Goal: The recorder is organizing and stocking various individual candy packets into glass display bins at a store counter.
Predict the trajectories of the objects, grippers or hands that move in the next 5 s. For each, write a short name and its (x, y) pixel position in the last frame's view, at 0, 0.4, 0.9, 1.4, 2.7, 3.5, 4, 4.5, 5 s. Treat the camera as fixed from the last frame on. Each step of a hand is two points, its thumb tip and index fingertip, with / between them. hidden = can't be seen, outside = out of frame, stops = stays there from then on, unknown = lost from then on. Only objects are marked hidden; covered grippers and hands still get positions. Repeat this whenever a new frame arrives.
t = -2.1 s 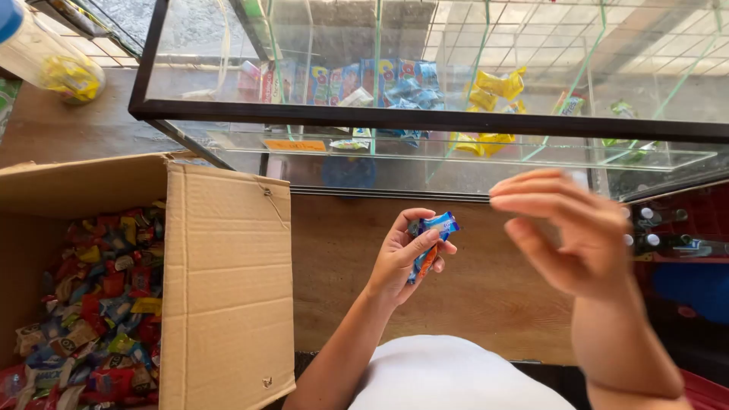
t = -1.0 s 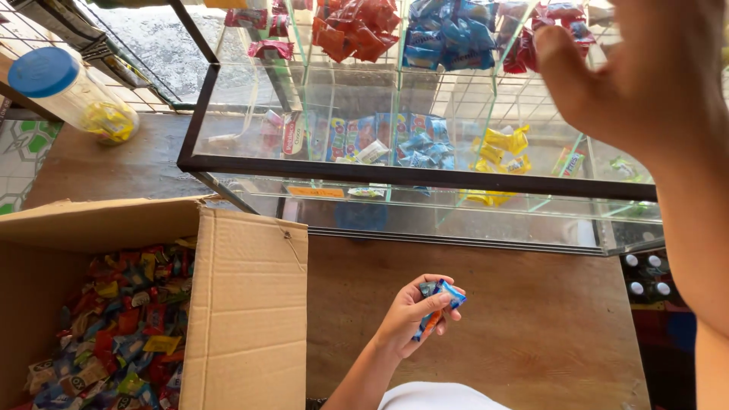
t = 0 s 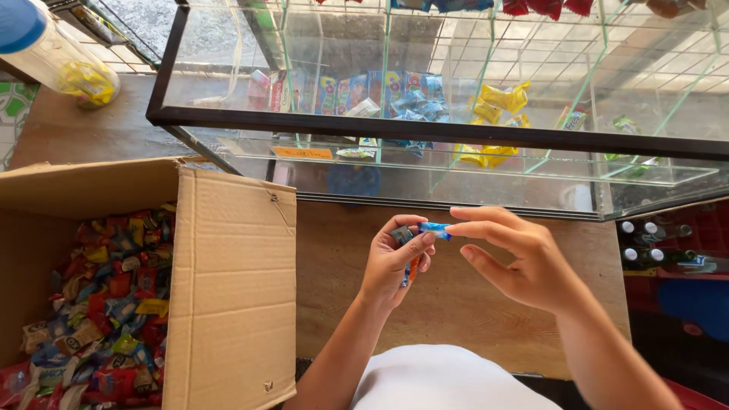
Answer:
blue candy packet: (435, 229) (448, 230) outside hidden hidden hidden hidden hidden hidden
blue candy packet: hidden hidden (396, 267) (390, 263) (421, 268) outside hidden hidden hidden
small teal candy packet: (401, 236) (408, 239) (398, 236) (391, 227) (422, 231) (416, 235) (417, 233) (415, 211) (423, 215)
orange candy packet: (415, 268) (421, 269) (408, 251) (406, 244) (439, 238) (431, 249) (431, 246) (434, 222) (438, 221)
left hand: (427, 236)/(424, 223) (428, 234)/(431, 226) (400, 238)/(405, 217) (395, 228)/(401, 205) (403, 219)/(429, 204) (402, 223)/(422, 212) (409, 235)/(420, 209) (399, 210)/(418, 180) (406, 216)/(427, 183)
right hand: (464, 256)/(450, 235) (468, 260)/(454, 235) (613, 88)/outside outside (420, 290)/(419, 272) (619, 29)/outside outside (481, 225)/(474, 215) (441, 244)/(443, 231)

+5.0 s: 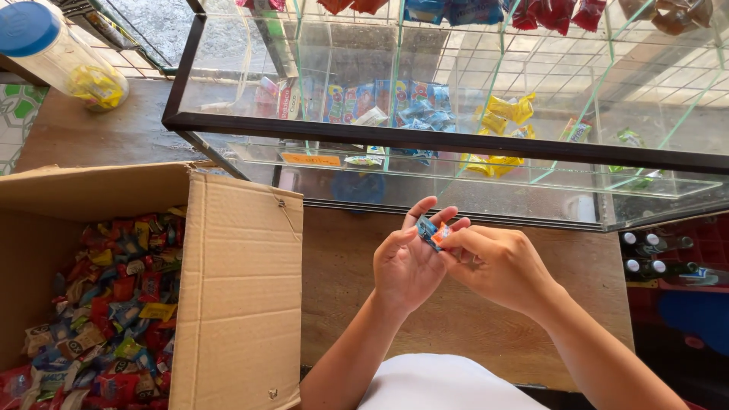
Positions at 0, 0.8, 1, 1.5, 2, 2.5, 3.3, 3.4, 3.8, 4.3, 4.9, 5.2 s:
small teal candy packet: (426, 229) (421, 240) (430, 248) (431, 232) (445, 248) (467, 185) hidden hidden hidden hidden hidden hidden
orange candy packet: (441, 236) (430, 258) (432, 259) (424, 255) (420, 255) (417, 253) (418, 254) (417, 256) (416, 260) (435, 205) hidden hidden
left hand: (410, 230)/(429, 198) (422, 241)/(422, 229) (423, 237)/(427, 235) (432, 237)/(433, 223) (451, 254)/(444, 234) (409, 235)/(423, 222) (409, 239)/(428, 215) (411, 241)/(431, 219) (415, 246)/(435, 223) (405, 243)/(429, 225) (416, 249)/(441, 235) (419, 255)/(442, 239)
right hand: (444, 259)/(445, 246) outside outside (544, 212)/(525, 207) (464, 255)/(454, 257) (492, 221)/(481, 199) (444, 248)/(434, 239) (439, 258)/(430, 252) (430, 276)/(428, 275) (462, 248)/(441, 239) outside (451, 28)/outside

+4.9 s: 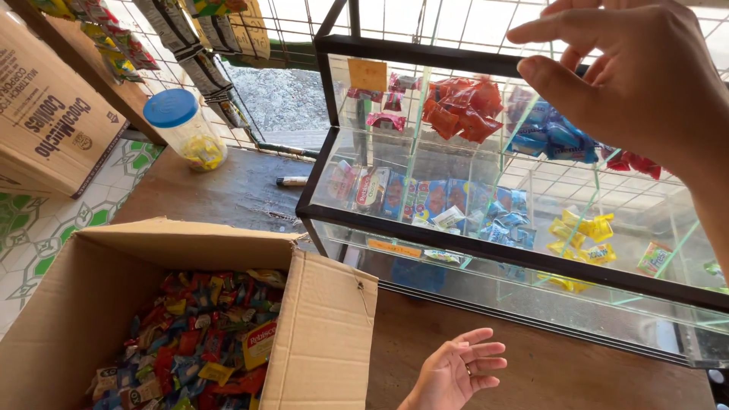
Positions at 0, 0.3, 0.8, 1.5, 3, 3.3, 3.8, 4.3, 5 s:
handful of assorted candies: hidden hidden hidden hidden hidden (211, 247) (185, 247) (183, 254) (467, 369)
orange candy packet: hidden hidden hidden hidden hidden hidden hidden (205, 229) (510, 361)
brown candy packet: hidden hidden hidden hidden hidden hidden hidden (210, 304) outside
left hand: (464, 343)/(490, 332) (468, 350)/(493, 338) (432, 397)/(452, 373) (172, 322)/(176, 300) (242, 258)/(230, 245) (239, 257)/(233, 245) (195, 229)/(187, 217) (144, 215)/(162, 216) (461, 322)/(466, 329)
right hand: (533, 66)/(523, 42) (538, 166)/(525, 140) (481, 345)/(468, 329) (423, 354)/(417, 347) (397, 353)/(395, 345) (401, 351)/(400, 347) (396, 354)/(393, 349) (401, 381)/(396, 375) (528, 397)/(522, 375)

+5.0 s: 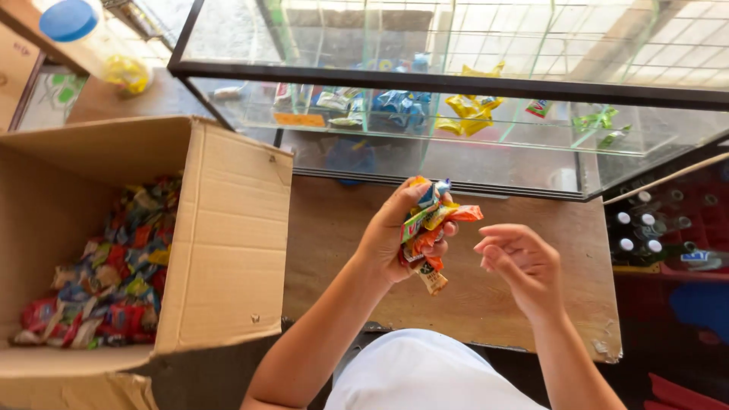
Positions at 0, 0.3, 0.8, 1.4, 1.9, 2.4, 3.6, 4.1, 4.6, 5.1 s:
handful of assorted candies: (428, 228) (424, 227) (390, 224) (384, 224) (382, 216) (370, 199) (388, 227) (388, 229) (384, 224) (373, 195)
orange candy packet: (466, 213) (457, 216) (444, 97) outside hidden hidden hidden hidden hidden hidden
orange candy packet: hidden hidden hidden hidden hidden hidden (385, 144) outside hidden hidden
brown candy packet: (433, 279) (427, 274) (398, 263) (395, 256) (392, 250) (383, 236) (397, 266) (397, 263) (396, 259) (395, 232)
yellow candy packet: (441, 215) (438, 216) (399, 213) (392, 215) (390, 204) (380, 191) (398, 217) (397, 218) (393, 212) (381, 183)
green V-Fresh gum packet: (417, 222) (416, 221) (381, 221) (376, 222) (372, 213) (359, 203) (383, 225) (384, 227) (378, 221) (365, 195)
left hand: (420, 186)/(426, 193) (419, 188)/(433, 197) (380, 191)/(395, 199) (373, 195)/(392, 204) (370, 186)/(381, 192) (359, 172)/(368, 177) (380, 197)/(396, 208) (382, 199)/(399, 211) (375, 194)/(391, 204) (361, 166)/(380, 172)
right hand: (488, 252)/(483, 236) (471, 224)/(468, 212) (473, 105)/(461, 90) outside outside (388, 168)/(378, 163) (408, 134)/(403, 126) outside outside (430, 198)/(425, 189)

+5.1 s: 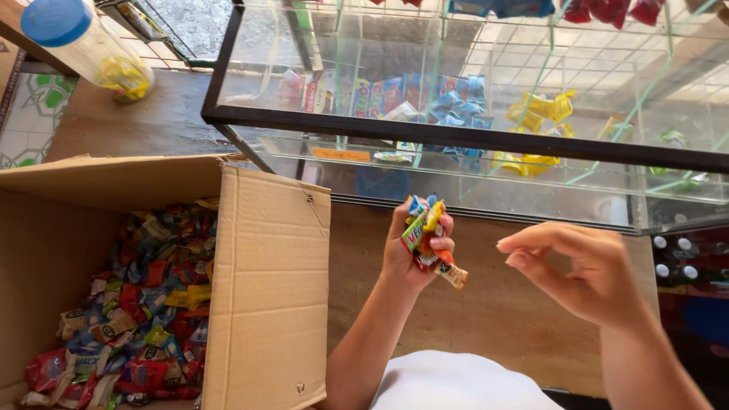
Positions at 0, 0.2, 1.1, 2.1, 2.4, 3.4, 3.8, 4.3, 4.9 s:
handful of assorted candies: (424, 231) (425, 228) (419, 238) (407, 264) (391, 262) (370, 274) (392, 265) (441, 260) (472, 237)
orange candy packet: (444, 257) (446, 253) (458, 240) hidden hidden hidden hidden hidden hidden
brown candy packet: (453, 274) (456, 272) hidden hidden hidden (410, 262) (516, 228) hidden hidden
yellow candy packet: (433, 218) (433, 211) (426, 223) (415, 252) (398, 251) (375, 262) (399, 254) (450, 250) (487, 229)
green V-Fresh gum packet: (415, 231) (413, 226) (410, 237) (400, 264) (384, 264) (361, 276) (385, 266) (432, 261) (464, 240)
left hand: (408, 197)/(431, 204) (405, 194)/(425, 200) (406, 209)/(428, 213) (396, 236)/(416, 242) (378, 240)/(399, 244) (357, 248)/(373, 251) (382, 240)/(394, 243) (434, 232)/(451, 240) (469, 207)/(490, 219)
right hand: (514, 254)/(509, 243) (487, 280)/(478, 265) (484, 251)/(486, 244) outside (522, 123)/(508, 110) (411, 267)/(408, 252) (532, 237)/(532, 233) outside outside

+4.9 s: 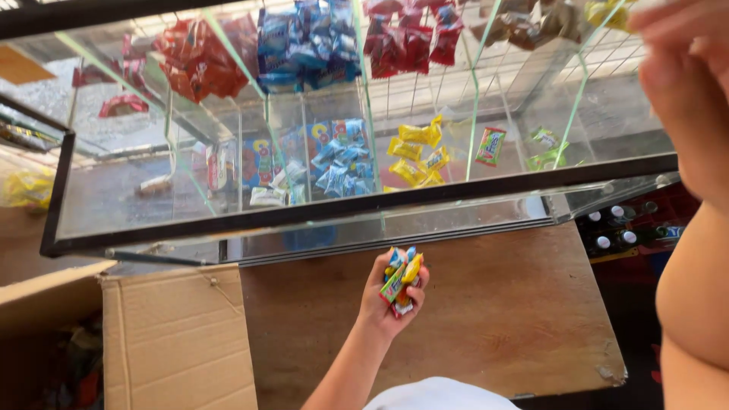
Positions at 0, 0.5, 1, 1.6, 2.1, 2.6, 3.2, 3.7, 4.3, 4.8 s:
handful of assorted candies: (401, 280) (419, 272) (416, 297) (406, 295) (411, 296) (418, 318) (387, 306) (374, 299) (386, 306) (405, 309)
yellow candy packet: (412, 269) (433, 263) (430, 265) (432, 163) hidden hidden hidden hidden hidden hidden
light blue candy packet: hidden (416, 250) (411, 261) (404, 273) (412, 277) (429, 294) (385, 224) hidden hidden hidden
green V-Fresh gum packet: (393, 285) (412, 282) (414, 300) (403, 304) (407, 308) (418, 325) (382, 314) (371, 309) (384, 311) (422, 276)
left hand: (391, 250)/(414, 258) (408, 242)/(428, 248) (410, 259)/(430, 267) (395, 265)/(410, 268) (402, 268)/(415, 271) (417, 284)/(430, 287) (381, 277)/(388, 283) (369, 272)/(375, 278) (381, 274)/(387, 279) (401, 275)/(413, 279)
right hand: (662, 72)/(661, 93) (472, 250)/(468, 244) (453, 269)/(448, 262) (453, 189)/(456, 167) (467, 248)/(462, 240) (430, 299)/(420, 292) (407, 243)/(401, 232) (390, 232)/(383, 214) (396, 296)/(391, 280) (447, 271)/(446, 269)

